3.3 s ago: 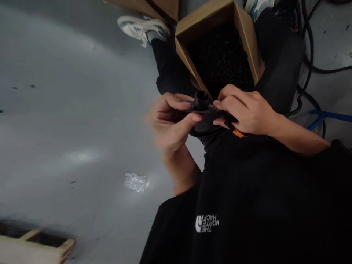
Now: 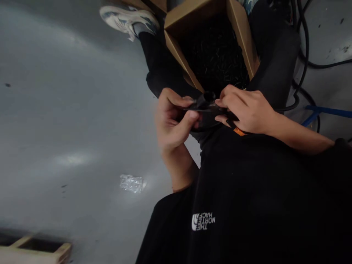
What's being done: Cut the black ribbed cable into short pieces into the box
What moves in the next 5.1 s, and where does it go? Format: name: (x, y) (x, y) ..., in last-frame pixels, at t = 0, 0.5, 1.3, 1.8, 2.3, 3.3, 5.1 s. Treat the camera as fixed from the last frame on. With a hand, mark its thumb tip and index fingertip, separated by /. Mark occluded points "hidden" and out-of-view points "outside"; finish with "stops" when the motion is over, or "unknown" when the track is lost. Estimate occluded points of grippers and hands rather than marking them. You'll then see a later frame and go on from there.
black-handled scissors: (219, 111) (225, 99) (226, 98) (224, 105) (216, 127) (226, 104) (218, 116)
black ribbed cable: (200, 105) (204, 99) (189, 101) (195, 103) (198, 101) (202, 97) (211, 122)
left hand: (198, 114)/(185, 107) (210, 95)/(200, 97) (182, 87)/(185, 85) (188, 93)/(194, 88) unknown
right hand: (213, 116)/(215, 107) (212, 109)/(222, 99) (226, 110)/(225, 98) (224, 111)/(219, 100) (222, 118)/(216, 121) (217, 111)/(219, 100) (224, 112)/(220, 112)

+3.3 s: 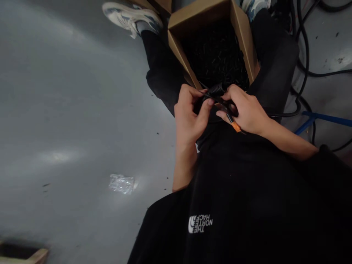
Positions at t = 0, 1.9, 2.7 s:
black-handled scissors: (227, 107) (219, 119) (229, 108)
black ribbed cable: (205, 99) (213, 124) (203, 107)
left hand: (211, 101)/(199, 99) (202, 125)/(195, 122) (211, 107)/(207, 106)
right hand: (218, 114)/(221, 103) (226, 115)/(221, 115) (226, 117)/(225, 107)

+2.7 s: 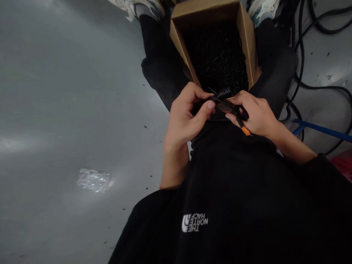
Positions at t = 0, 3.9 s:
black-handled scissors: (231, 107) (226, 100)
black ribbed cable: (206, 103) (191, 98)
left hand: (215, 103)/(209, 102) (168, 83)/(175, 78)
right hand: (227, 115)/(227, 105) (221, 108)/(221, 100)

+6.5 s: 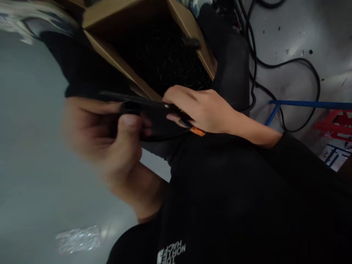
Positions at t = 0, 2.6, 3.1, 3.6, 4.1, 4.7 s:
black-handled scissors: (168, 109) (201, 100) (200, 100) (191, 94) (201, 81) (196, 83)
black ribbed cable: (135, 117) hidden hidden outside (117, 96) (133, 95)
right hand: (171, 111)/(162, 106) (195, 117)/(195, 98) (192, 117)/(193, 95) (188, 111)/(185, 92) (197, 65)/(188, 67) (192, 80)/(183, 75)

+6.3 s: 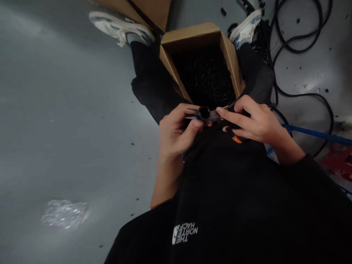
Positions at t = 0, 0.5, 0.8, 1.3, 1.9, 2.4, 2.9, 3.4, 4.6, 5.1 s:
black-handled scissors: (216, 116) (217, 109) (216, 108) (216, 112) (220, 108) (218, 111) (219, 110) (217, 112) (219, 111) (221, 110)
black ribbed cable: (203, 115) (195, 104) (193, 105) (187, 109) (204, 98) (201, 104) (204, 109) (182, 107) (202, 106) (204, 106)
left hand: (199, 121)/(203, 116) (204, 101)/(197, 99) (205, 103)/(198, 101) (189, 95)/(189, 99) (203, 101)/(199, 103) (205, 107)/(199, 110) (211, 110)/(204, 108) (173, 87)/(180, 95) (208, 104)/(200, 107) (213, 106)/(205, 107)
right hand: (226, 126)/(214, 111) (213, 119)/(211, 104) (214, 117)/(211, 103) (219, 123)/(210, 108) (214, 120)/(214, 101) (215, 122)/(211, 108) (214, 122)/(215, 108) (218, 124)/(213, 111) (216, 122)/(215, 110) (217, 121)/(218, 110)

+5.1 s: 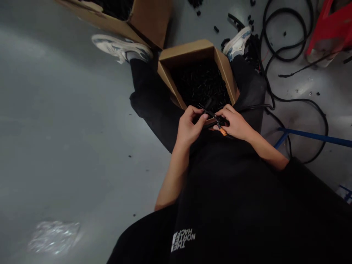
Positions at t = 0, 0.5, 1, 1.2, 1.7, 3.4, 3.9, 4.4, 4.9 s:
black-handled scissors: (216, 118) (215, 120) (214, 116) (214, 117) (213, 118) (213, 125) (217, 120) (216, 119) (216, 124)
black ribbed cable: (200, 115) (187, 118) (194, 108) (195, 105) (199, 113) (197, 120) (197, 113) (197, 118) (192, 127)
left hand: (208, 114)/(201, 116) (185, 105)/(187, 106) (191, 105)/(191, 102) (195, 106)/(192, 107) (199, 113)/(196, 117) (195, 117)/(201, 116) (199, 115)/(197, 114) (202, 116)/(197, 120) (195, 119)/(195, 126)

